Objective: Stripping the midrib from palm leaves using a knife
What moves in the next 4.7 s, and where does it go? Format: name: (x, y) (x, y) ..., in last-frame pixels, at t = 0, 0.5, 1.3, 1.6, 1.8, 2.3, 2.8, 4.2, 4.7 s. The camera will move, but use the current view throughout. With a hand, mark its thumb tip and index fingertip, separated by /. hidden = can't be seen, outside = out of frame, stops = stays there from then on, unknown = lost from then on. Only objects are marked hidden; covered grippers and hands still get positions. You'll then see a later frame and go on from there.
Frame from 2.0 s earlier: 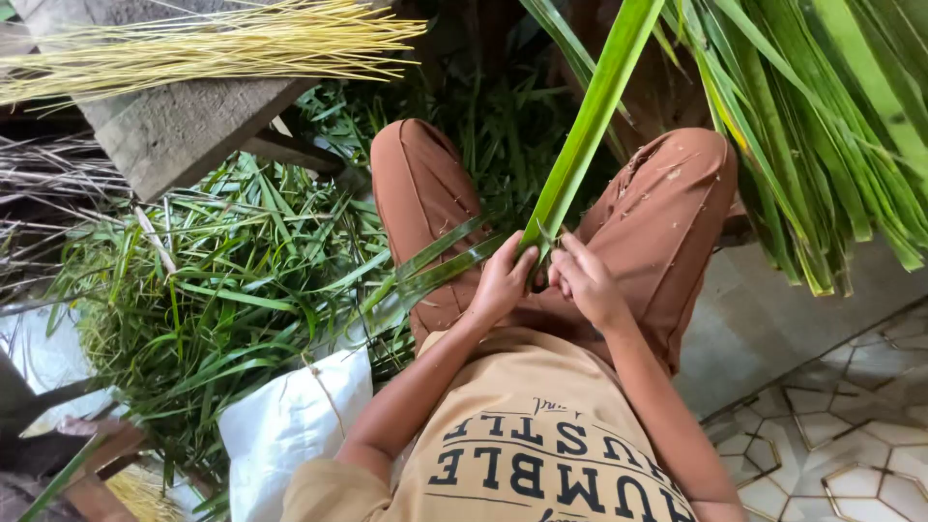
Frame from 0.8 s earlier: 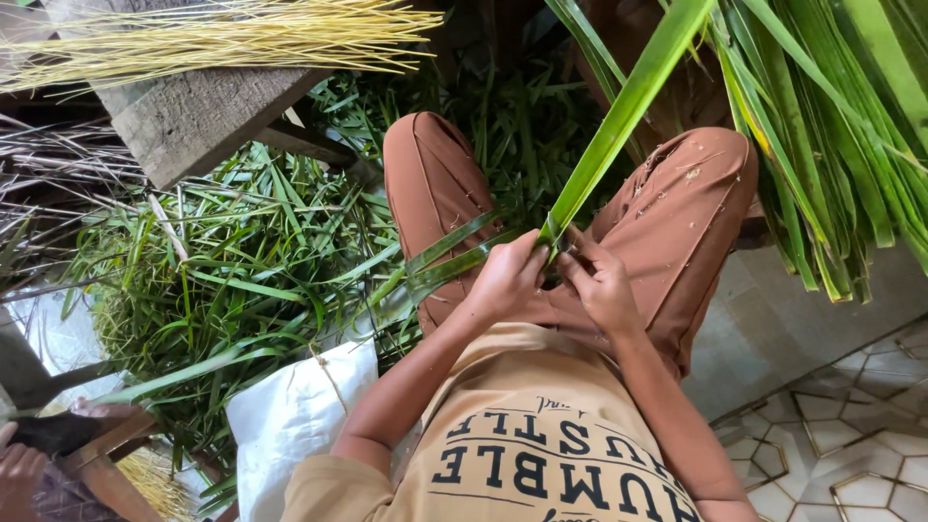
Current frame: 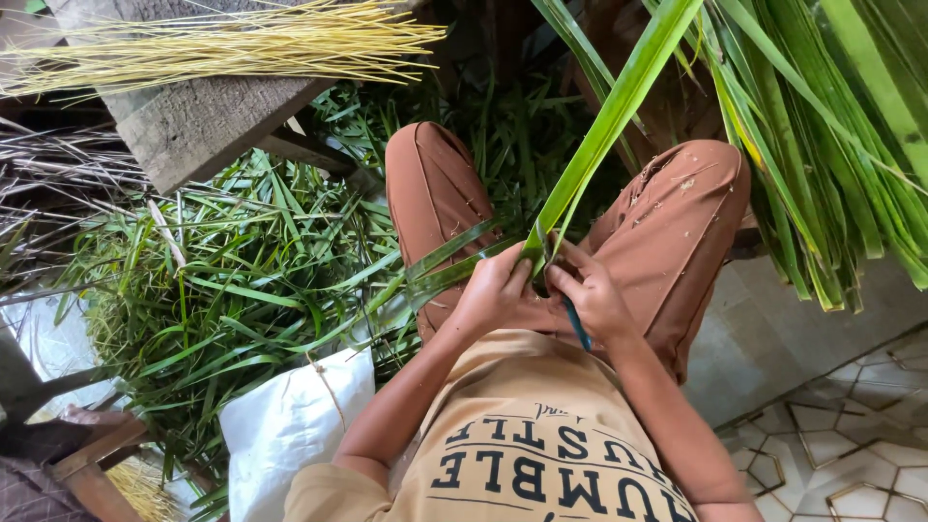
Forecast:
green palm leaf with midrib: (612, 123) (609, 140) (588, 138) (573, 151) (554, 166) (542, 177) (545, 185) (571, 211) (562, 217)
blue-handled knife: (568, 304) (599, 257) (583, 249) (562, 256) (556, 265) (554, 263) (565, 264) (596, 246) (585, 255)
left hand: (531, 268)/(540, 264) (515, 300)/(528, 278) (507, 298)/(511, 254) (509, 284)/(495, 227) (535, 253)/(525, 199) (491, 288)/(497, 251) (504, 291)/(508, 258) (503, 300)/(507, 246) (533, 277)/(534, 239)
right hand: (551, 269)/(547, 238) (594, 209)/(596, 171) (572, 201)/(573, 169) (552, 213)/(556, 180) (546, 222)/(551, 192) (537, 226)/(538, 192) (546, 226)/(547, 190) (591, 213)/(591, 196) (581, 224)/(580, 203)

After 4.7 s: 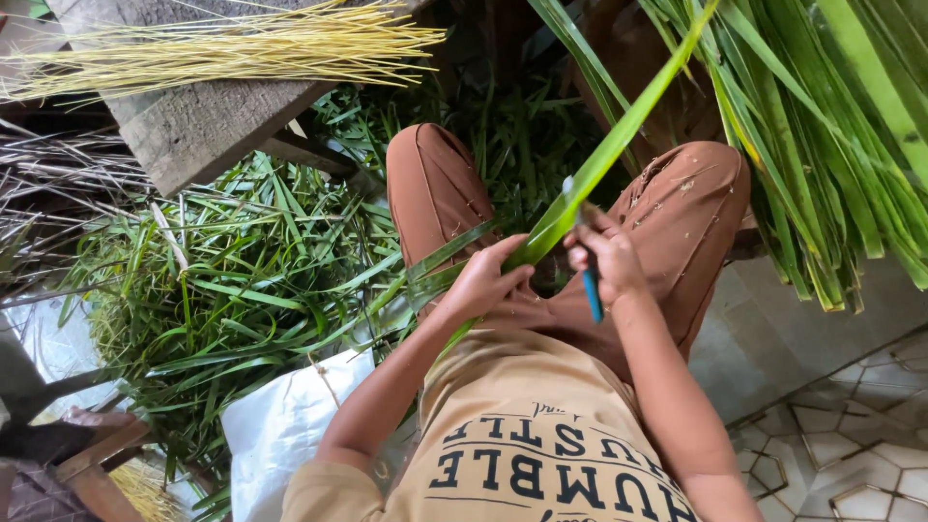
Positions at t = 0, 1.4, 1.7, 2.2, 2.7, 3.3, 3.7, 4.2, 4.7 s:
green palm leaf with midrib: (561, 218) (543, 254) (547, 241) (464, 240) (407, 180) (502, 183) (535, 199) (520, 236) (552, 227)
blue-handled knife: (584, 255) (605, 239) (582, 252) (623, 210) (597, 224) (524, 269) (532, 271) (573, 262) (553, 283)
left hand: (532, 278)/(534, 240) (512, 299)/(523, 280) (533, 271)/(545, 280) (439, 268)/(452, 264) (409, 201)/(424, 182) (486, 206)/(494, 171) (518, 231)/(514, 190) (501, 251)/(499, 249) (535, 251)/(531, 248)
right hand: (580, 225)/(579, 204) (602, 206)/(597, 172) (578, 222)/(574, 189) (625, 176)/(625, 139) (594, 197)/(596, 157) (516, 254)/(514, 198) (525, 247)/(522, 206) (571, 247)/(563, 205) (545, 275)/(535, 218)

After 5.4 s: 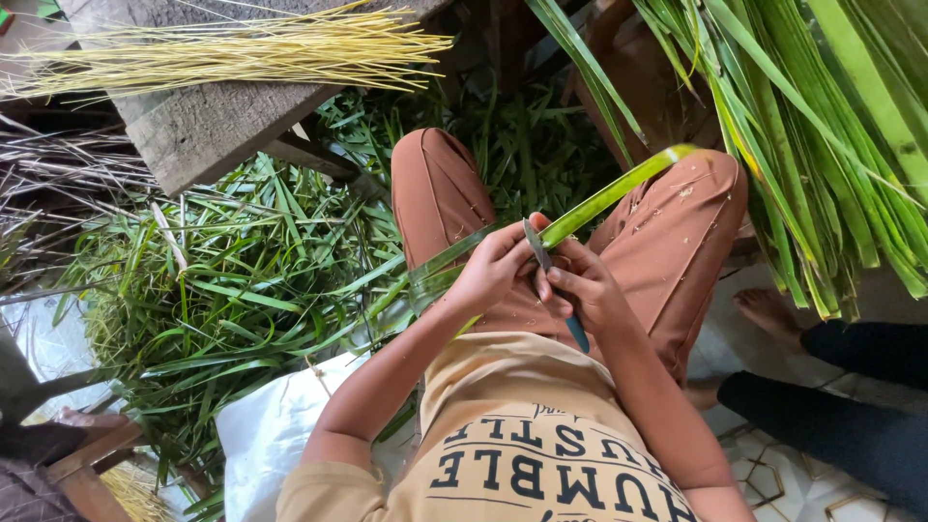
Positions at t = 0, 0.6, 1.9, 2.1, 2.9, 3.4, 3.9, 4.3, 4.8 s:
green palm leaf with midrib: (558, 229) (555, 234) (506, 247) (501, 250) (510, 225) (510, 242) (499, 243) (516, 244) (497, 247)
blue-handled knife: (557, 287) (568, 292) (592, 237) (586, 219) (556, 265) (572, 254) (601, 241) (566, 281) (621, 240)
left hand: (539, 244)/(552, 248) (531, 238)/(527, 255) (494, 273)/(498, 275) (498, 260)/(495, 276) (514, 235)/(511, 238) (507, 250)/(507, 246) (500, 250)/(499, 274) (516, 250)/(513, 275) (500, 251)/(502, 276)
right hand: (553, 272)/(539, 235) (559, 277)/(549, 229) (585, 205)/(589, 162) (580, 192)/(591, 152) (548, 247)/(554, 195) (566, 230)/(559, 187) (594, 223)/(596, 170) (560, 261)/(548, 217) (616, 218)/(621, 160)

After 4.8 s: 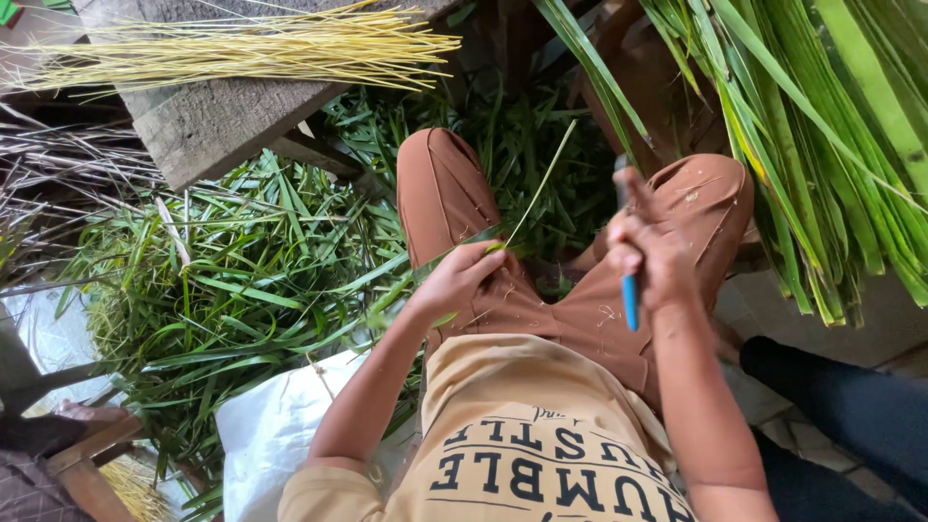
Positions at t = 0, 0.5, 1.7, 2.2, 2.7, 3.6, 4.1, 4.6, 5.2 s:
green palm leaf with midrib: (502, 249) (538, 244) (572, 232) (563, 239) (566, 210) (517, 237) (535, 251) (530, 241) (535, 243)
blue-handled knife: (626, 244) (572, 284) (565, 290) (577, 294) (578, 280) (627, 226) (590, 267) (574, 284) (582, 281)
left hand: (505, 254)/(507, 278) (541, 261)/(536, 242) (542, 245)/(542, 264) (540, 246)/(536, 266) (537, 264)/(553, 245) (499, 274)/(511, 260) (515, 277)/(530, 276) (519, 270)/(530, 249) (516, 268)/(525, 242)
right hand: (622, 221)/(628, 164) (569, 263)/(562, 219) (558, 277)/(547, 242) (570, 279)/(555, 235) (570, 259)/(568, 218) (624, 200)/(643, 151) (586, 244)/(576, 199) (565, 266)/(561, 213) (574, 258)/(570, 207)

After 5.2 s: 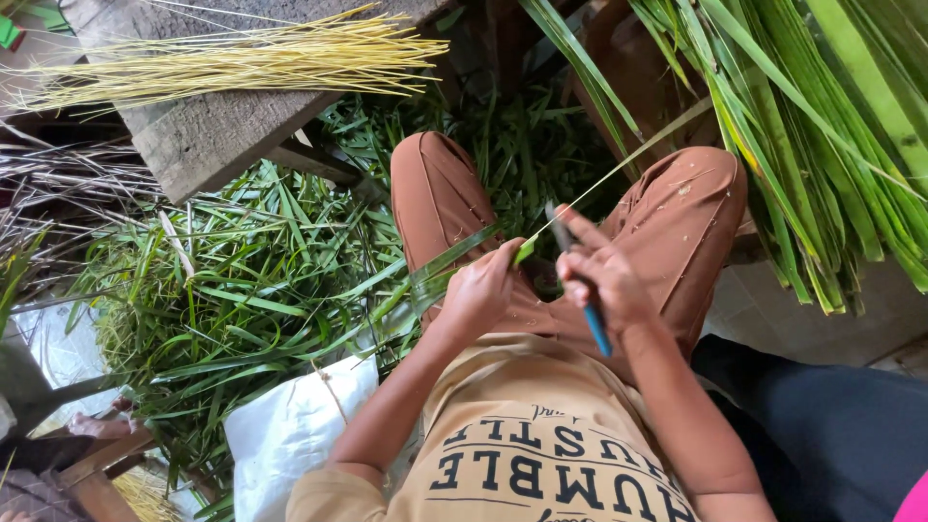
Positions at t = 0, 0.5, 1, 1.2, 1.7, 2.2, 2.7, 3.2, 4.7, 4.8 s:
green palm leaf with midrib: (531, 244) (561, 226) (579, 216) (577, 217) (577, 211) (573, 215) (558, 193) (568, 201) stops
blue-handled knife: (579, 280) (611, 265) (564, 291) (565, 293) (573, 293) (597, 259) (626, 212) (570, 282) (617, 253) (585, 277)
left hand: (512, 269)/(520, 243) (513, 269)/(516, 263) (530, 251)/(533, 255) (530, 249)/(536, 263) (535, 260)/(547, 256) (527, 281)/(546, 256) (495, 276)/(510, 258) (516, 263)/(523, 269) (509, 269)/(525, 266) (521, 265)/(523, 268)
right hand: (569, 257)/(564, 207) (612, 240)/(604, 192) (548, 272)/(538, 234) (548, 272)/(537, 233) (558, 272)/(546, 236) (590, 229)/(590, 188) (617, 185)/(639, 135) (560, 263)/(547, 223) (612, 220)/(601, 172) (575, 252)/(565, 205)

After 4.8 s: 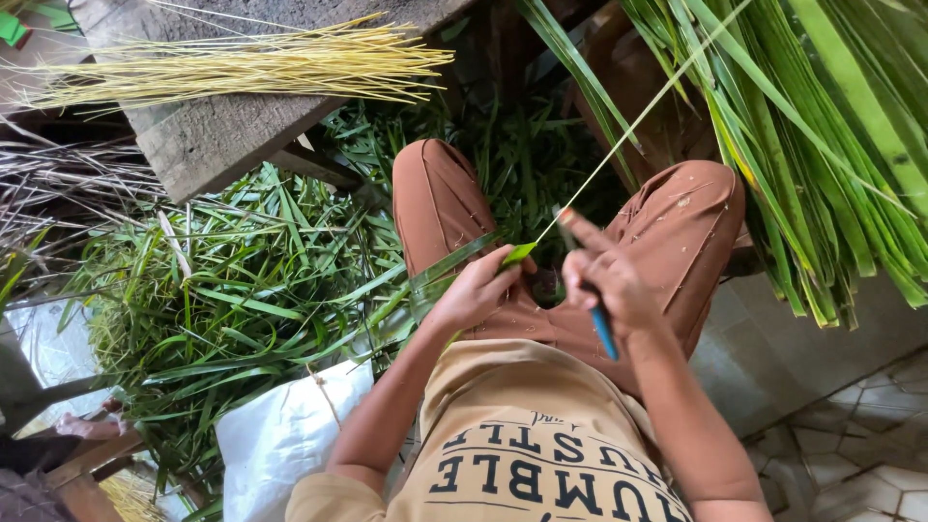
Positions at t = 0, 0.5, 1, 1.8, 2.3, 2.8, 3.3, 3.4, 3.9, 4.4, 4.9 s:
green palm leaf with midrib: (566, 209) (578, 206) (599, 192) (599, 198) (592, 193) (572, 182) (598, 192) (597, 195) (586, 181) (601, 179) (584, 175)
blue-handled knife: (586, 284) (610, 270) (558, 298) (570, 294) (601, 257) (574, 284) (596, 265) (611, 248) (561, 297) (606, 253) (603, 268)
left hand: (523, 271)/(524, 274) (513, 276)/(518, 272) (524, 261)/(529, 269) (549, 287)/(542, 254) (524, 282)/(538, 259) (528, 268)/(535, 254) (518, 282)/(526, 287) (511, 290)/(521, 295) (524, 274)/(518, 271) (510, 290)/(508, 285) (508, 285)/(503, 285)
right hand: (576, 259)/(567, 212) (609, 247)/(595, 195) (544, 279)/(533, 248) (559, 270)/(552, 237) (593, 228)/(593, 192) (560, 265)/(559, 215) (589, 244)/(578, 205) (608, 224)/(598, 182) (548, 277)/(545, 232) (600, 227)/(589, 187) (589, 239)/(588, 192)

